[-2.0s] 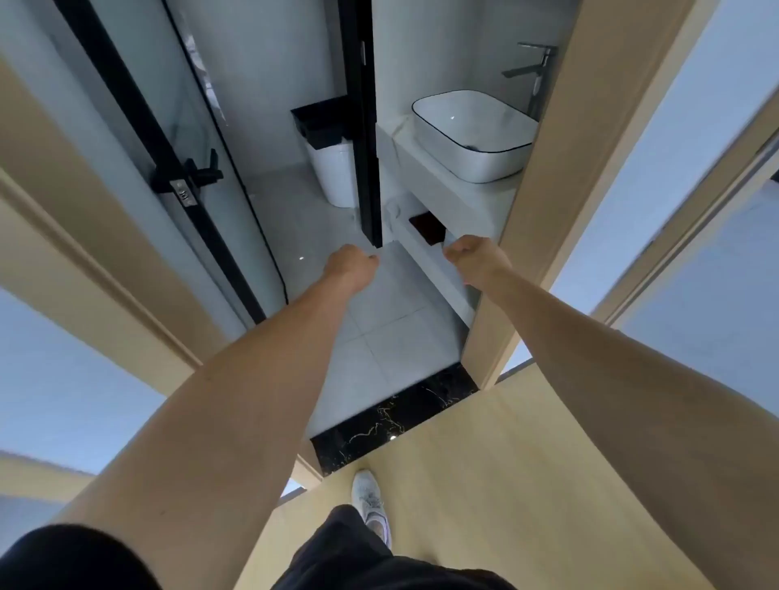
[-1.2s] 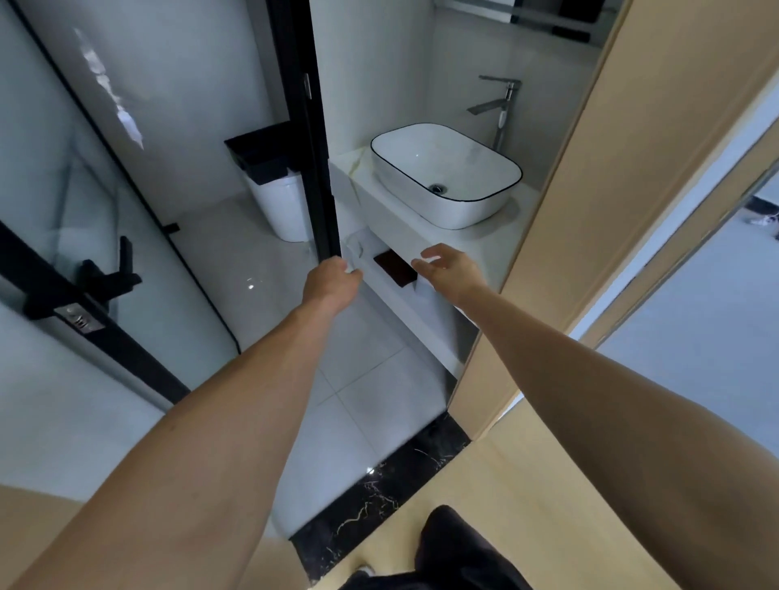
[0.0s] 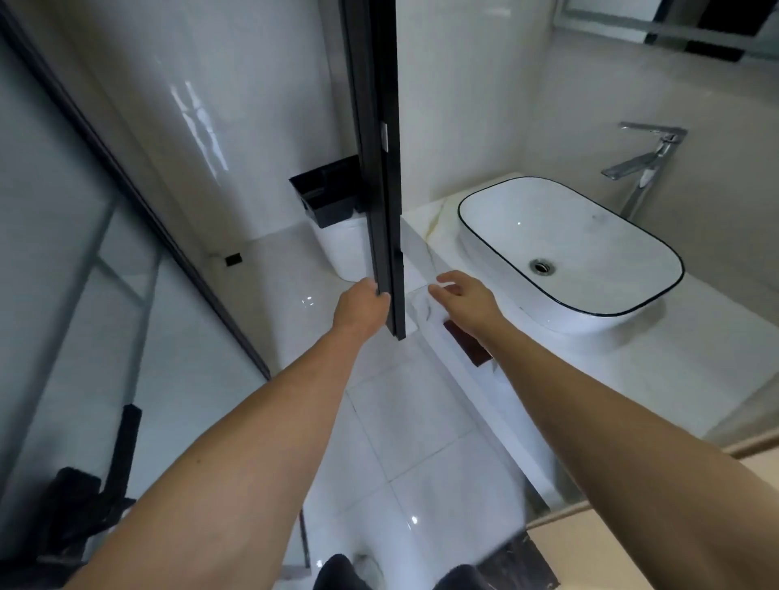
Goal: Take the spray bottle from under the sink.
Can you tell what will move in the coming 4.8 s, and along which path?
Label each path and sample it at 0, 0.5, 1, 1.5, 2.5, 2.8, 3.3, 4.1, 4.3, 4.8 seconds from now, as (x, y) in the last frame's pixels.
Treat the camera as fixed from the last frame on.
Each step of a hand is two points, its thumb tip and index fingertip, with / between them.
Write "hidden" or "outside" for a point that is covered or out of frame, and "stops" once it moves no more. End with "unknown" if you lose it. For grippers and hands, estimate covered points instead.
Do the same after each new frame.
white spray bottle with green trigger: (510, 369) (510, 369) (510, 369) (510, 369) (511, 362) (506, 368) (463, 360) (352, 302) (356, 244) outside
left hand: (379, 293)/(379, 291) (369, 270)/(367, 266) (380, 308)/(379, 301) (428, 342)/(432, 333) (494, 362)/(501, 355) (487, 365)/(493, 356) (446, 358)/(450, 347) (347, 323)/(339, 309) (350, 266)/(339, 249) (455, 15)/outside
right hand: (430, 284)/(436, 280) (409, 258)/(415, 254) (399, 312)/(406, 306) (449, 359)/(450, 354) (501, 362)/(524, 360) (501, 367)/(513, 364) (462, 361)/(465, 356) (349, 302)/(351, 294) (351, 240)/(354, 233) outside

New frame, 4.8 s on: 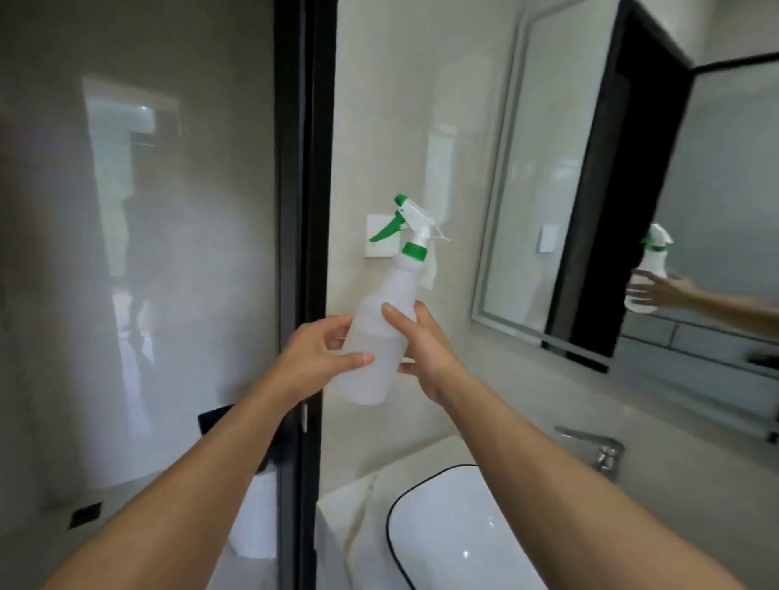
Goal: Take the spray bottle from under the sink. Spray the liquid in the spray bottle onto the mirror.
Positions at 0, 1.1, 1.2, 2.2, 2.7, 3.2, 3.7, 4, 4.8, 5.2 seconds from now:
white spray bottle with green trigger: (386, 314) (665, 245) (656, 250) (607, 265) (603, 267) (603, 228) (567, 201) (567, 231) outside outside
left hand: (374, 359)/(368, 323) (669, 290)/(647, 245) (661, 294)/(645, 255) (611, 139)/(600, 165) (603, 137)/(602, 165) (614, 240)/(611, 233) (572, 170)/(555, 151) (625, 188)/(608, 169) outside outside
right hand: (384, 305)/(390, 299) (668, 211)/(670, 215) (659, 216)/(662, 215) (612, 231)/(616, 233) (604, 234)/(607, 236) (612, 187)/(623, 190) (539, 236)/(574, 196) (534, 261)/(592, 229) (739, 334)/outside (763, 251)/outside

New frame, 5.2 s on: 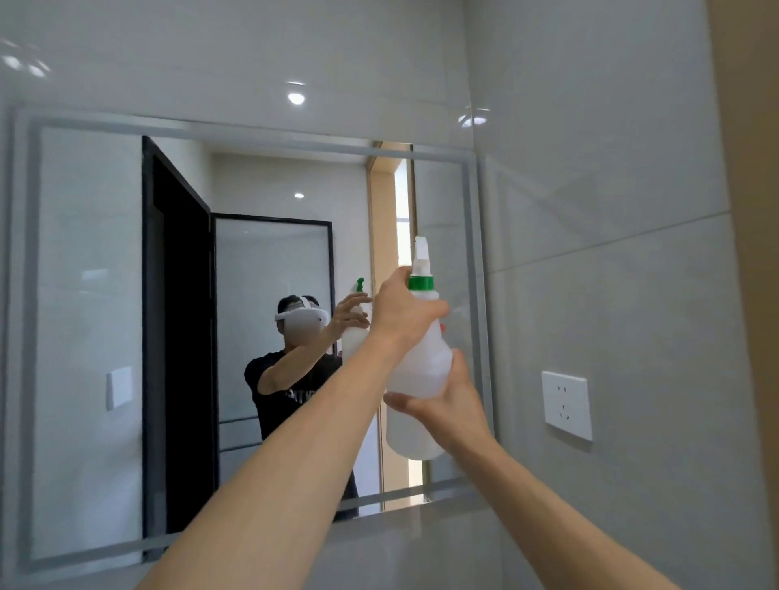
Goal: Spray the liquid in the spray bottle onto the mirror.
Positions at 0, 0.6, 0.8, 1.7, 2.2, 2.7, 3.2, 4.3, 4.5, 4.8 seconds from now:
white spray bottle with green trigger: (420, 358) (402, 333) (375, 321) (265, 321) (194, 331) (86, 339) (39, 394) (115, 511) (96, 565) outside
left hand: (439, 310)/(428, 289) (424, 284)/(413, 264) (395, 272)/(385, 254) (282, 267)/(266, 250) (222, 272)/(204, 247) (108, 268)/(83, 245) (69, 315)/(35, 281) (133, 438)/(107, 407) (112, 489)/(89, 468) (93, 552)/(69, 534)
right hand: (384, 395)/(433, 352) (367, 368)/(414, 326) (341, 359)/(388, 314) (226, 367)/(281, 304) (148, 385)/(214, 316) (29, 403)/(111, 336) outside/(67, 385) outside/(134, 497) outside/(114, 552) outside

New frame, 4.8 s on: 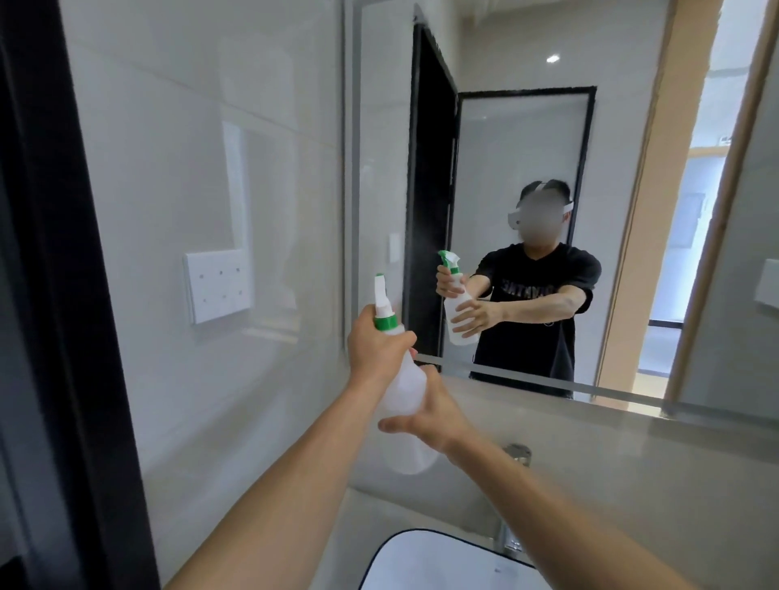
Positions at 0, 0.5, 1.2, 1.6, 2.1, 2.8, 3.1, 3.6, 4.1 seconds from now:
white spray bottle with green trigger: (400, 382) (393, 442) (432, 446) (450, 408) (460, 340) (505, 305) (560, 315) (657, 376) (756, 425)
left hand: (409, 340)/(395, 324) (404, 399)/(393, 379) (449, 410)/(440, 384) (468, 372)/(456, 349) (484, 305)/(472, 266) (533, 266)/(532, 234) (601, 276)/(586, 250) (704, 335)/(685, 306) outside
right hand: (380, 426)/(408, 376) (371, 485)/(403, 437) (407, 487)/(444, 448) (426, 447)/(462, 407) (436, 380)/(474, 339) (473, 344)/(520, 303) (522, 353)/(576, 309) (611, 410)/(671, 375) (695, 457)/(772, 427)

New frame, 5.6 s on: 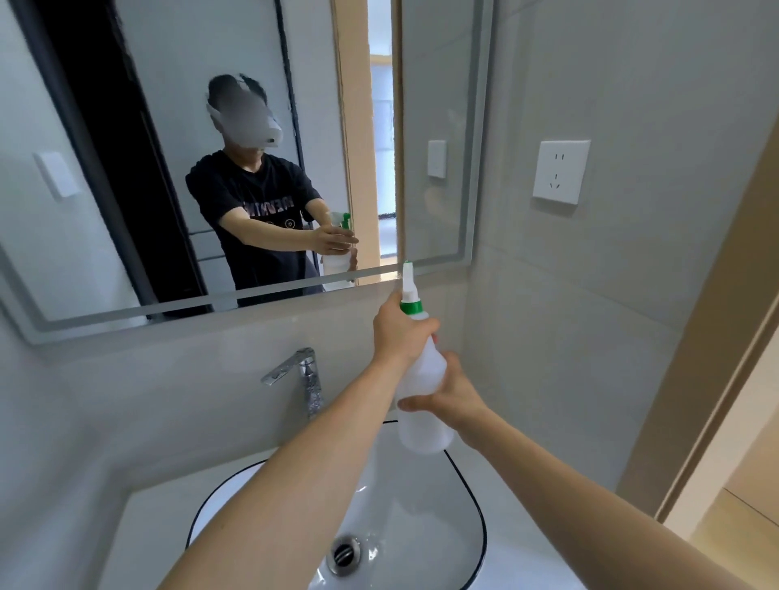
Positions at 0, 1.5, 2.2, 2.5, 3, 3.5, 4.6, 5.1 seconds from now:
white spray bottle with green trigger: (420, 367) (278, 299) (280, 209) (231, 160) (115, 163) outside (340, 97) (435, 103)
left hand: (435, 327)/(423, 309) (289, 254)/(274, 227) (290, 160)/(277, 138) (238, 91)/(209, 59) (117, 79)/(71, 36) outside (364, 25)/outside (461, 37)/(444, 10)
right hand: (399, 408)/(427, 365) (255, 345)/(290, 293) (258, 255)/(294, 194) (215, 219)/(244, 141) (106, 234)/(139, 162) outside/(23, 136) (314, 149)/(350, 97) (405, 150)/(442, 102)

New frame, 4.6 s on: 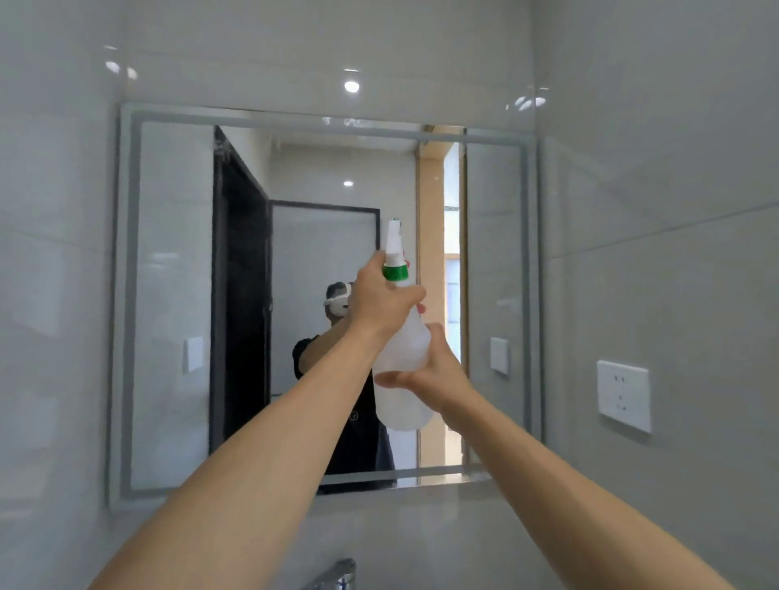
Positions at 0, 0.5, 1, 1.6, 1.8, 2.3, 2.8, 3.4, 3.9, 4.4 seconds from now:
white spray bottle with green trigger: (402, 337) (482, 339) (391, 382) (216, 514) (170, 561) outside outside (445, 553) outside outside
left hand: (423, 294)/(409, 268) (500, 297)/(486, 279) (410, 342)/(398, 317) (229, 462)/(214, 434) (183, 505)/(168, 470) outside/(136, 569) (283, 555)/(276, 524) (466, 508)/(453, 473) (544, 561)/(525, 525) outside
right hand: (376, 375)/(411, 333) (455, 375)/(489, 335) (367, 422)/(401, 368) (185, 582)/(230, 502) outside/(187, 547) outside outside outside/(456, 545) outside outside

